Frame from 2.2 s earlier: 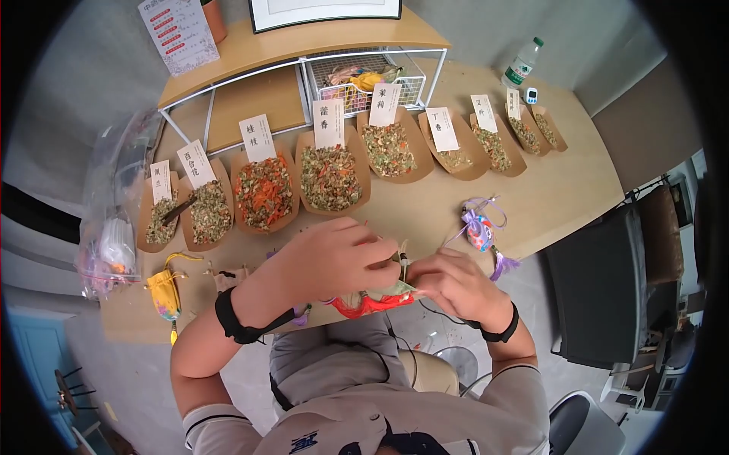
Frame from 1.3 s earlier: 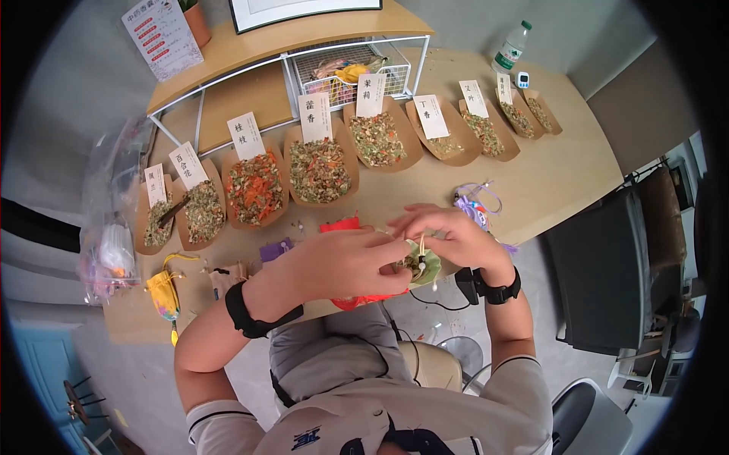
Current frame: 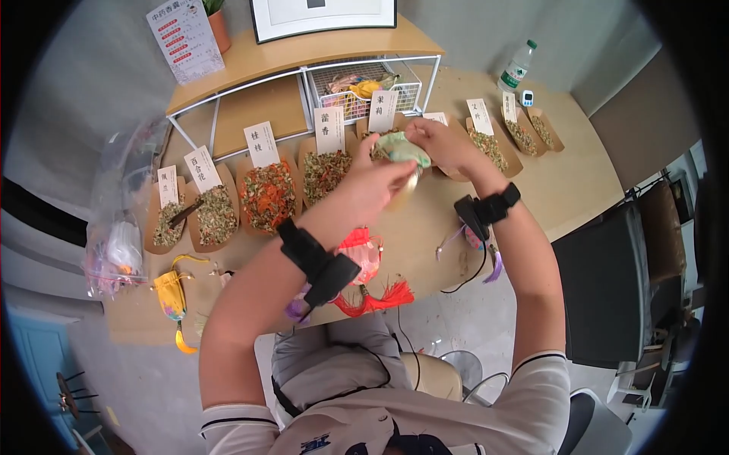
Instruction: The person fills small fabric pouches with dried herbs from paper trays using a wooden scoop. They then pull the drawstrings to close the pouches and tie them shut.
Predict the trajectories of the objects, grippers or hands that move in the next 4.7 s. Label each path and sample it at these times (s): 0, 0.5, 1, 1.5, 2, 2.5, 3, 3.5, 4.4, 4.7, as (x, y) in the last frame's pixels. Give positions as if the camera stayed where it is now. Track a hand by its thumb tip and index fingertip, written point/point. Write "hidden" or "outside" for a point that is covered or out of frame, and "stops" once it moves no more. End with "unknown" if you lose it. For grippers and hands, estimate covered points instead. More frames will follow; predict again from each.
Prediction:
pale green drawstring pouch: (399, 149) (399, 135) (400, 139) (402, 144) (402, 137) (398, 130) (396, 130) (390, 134) (397, 139) (400, 141)
left hand: (411, 163)/(378, 139) (399, 121)/(381, 118) (402, 135)/(397, 117) (398, 123)/(400, 122) (406, 121)/(398, 112) (394, 131)/(393, 117) (391, 119)/(382, 107) (382, 140)/(380, 124) (392, 140)/(391, 123) (403, 125)/(393, 118)
right hand: (406, 135)/(404, 138) (412, 141)/(404, 142) (413, 149)/(415, 151) (413, 153)/(413, 152) (412, 140)/(413, 144) (406, 138)/(406, 141) (405, 132)/(402, 142) (404, 129)/(402, 144) (404, 138)/(400, 149) (401, 147)/(397, 149)

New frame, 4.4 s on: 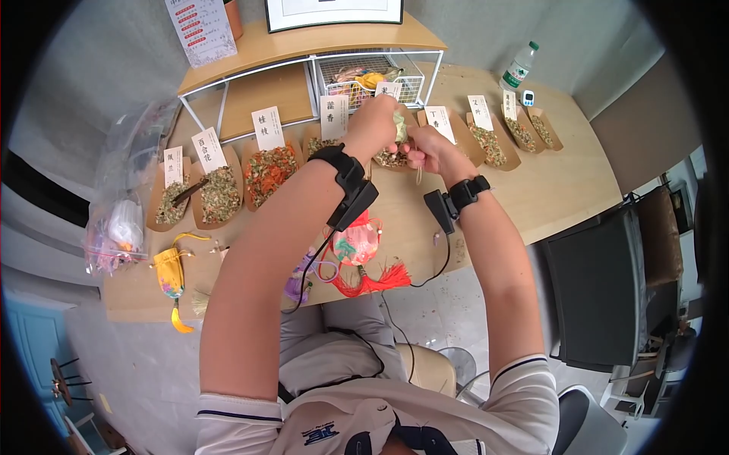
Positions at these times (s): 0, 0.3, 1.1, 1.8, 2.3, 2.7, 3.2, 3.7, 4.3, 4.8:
pale green drawstring pouch: (399, 127) (401, 129) (406, 128) (407, 125) (404, 124) (404, 124) (399, 127) (402, 134) (413, 219) (416, 214)
left hand: (394, 127)/(394, 112) (405, 114)/(396, 107) (401, 110)/(400, 107) (401, 112)/(403, 111) (408, 105)/(396, 102) (402, 109)/(390, 107) (397, 109)/(387, 111) (400, 142)/(395, 144) (425, 283)/(427, 263) (413, 261)/(417, 246)
right hand: (406, 127)/(402, 138) (403, 135)/(398, 137) (409, 140)/(408, 137) stops

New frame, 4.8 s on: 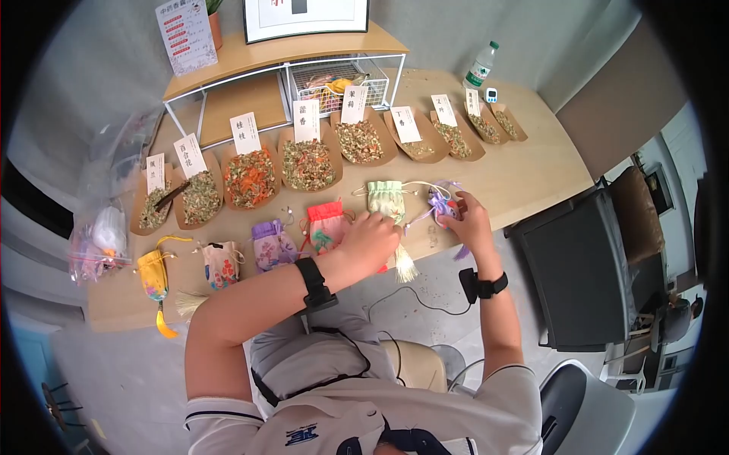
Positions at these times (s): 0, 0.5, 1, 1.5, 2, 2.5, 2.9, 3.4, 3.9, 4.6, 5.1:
pale green drawstring pouch: (386, 201) (393, 188) stops
purple pouch with blue and orange pattern: (445, 210) (459, 226) (434, 237) (436, 280) (449, 261) (460, 245) (440, 228) (436, 230) (448, 172) (427, 128) (423, 130)
left hand: (387, 248)/(390, 233) (451, 220)/(463, 206) (434, 227)/(439, 220) (430, 247)/(430, 238) (434, 221)/(437, 222) (446, 207)/(447, 211) (425, 213)/(431, 206) (400, 220)/(417, 219) (457, 198)/(439, 155) (430, 126)/(425, 124) (440, 115)/(429, 111)
right hand: (441, 218)/(456, 195) (455, 237)/(461, 218) (446, 232)/(447, 211) (458, 257)/(464, 255) (457, 229)/(459, 230) (472, 210)/(470, 207) (462, 209)/(461, 207) (451, 243)/(448, 233) (452, 156)/(454, 149) (421, 120)/(422, 123) (422, 121)/(421, 132)

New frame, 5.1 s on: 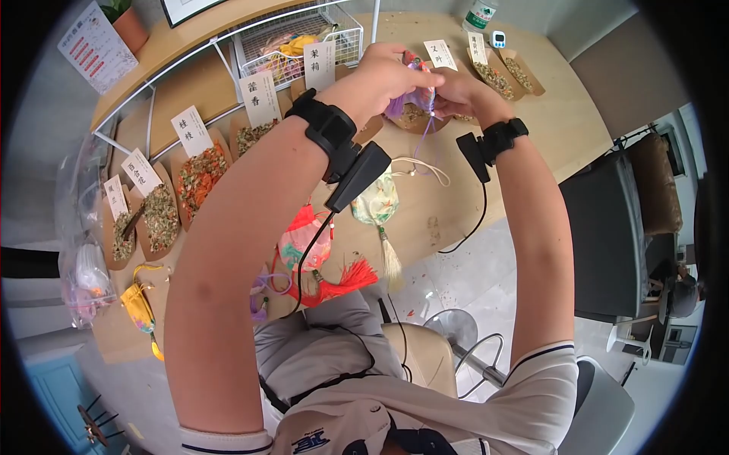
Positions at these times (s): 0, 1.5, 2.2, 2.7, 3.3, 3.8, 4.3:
purple pouch with blue and orange pattern: (415, 93) (411, 89) (410, 98) (412, 79) (413, 91) (419, 95) (417, 97)
left hand: (436, 71)/(420, 66) (411, 63)/(389, 61) (417, 69)/(397, 60) (409, 55)/(385, 55) (418, 65)/(393, 61) (431, 74)/(397, 70) (415, 78)/(392, 71)
right hand: (414, 78)/(414, 92) (417, 78)/(416, 91) (413, 81)/(417, 88) (429, 69)/(422, 79) (416, 80)/(412, 88) (429, 75)/(424, 81) (428, 72)/(421, 86)

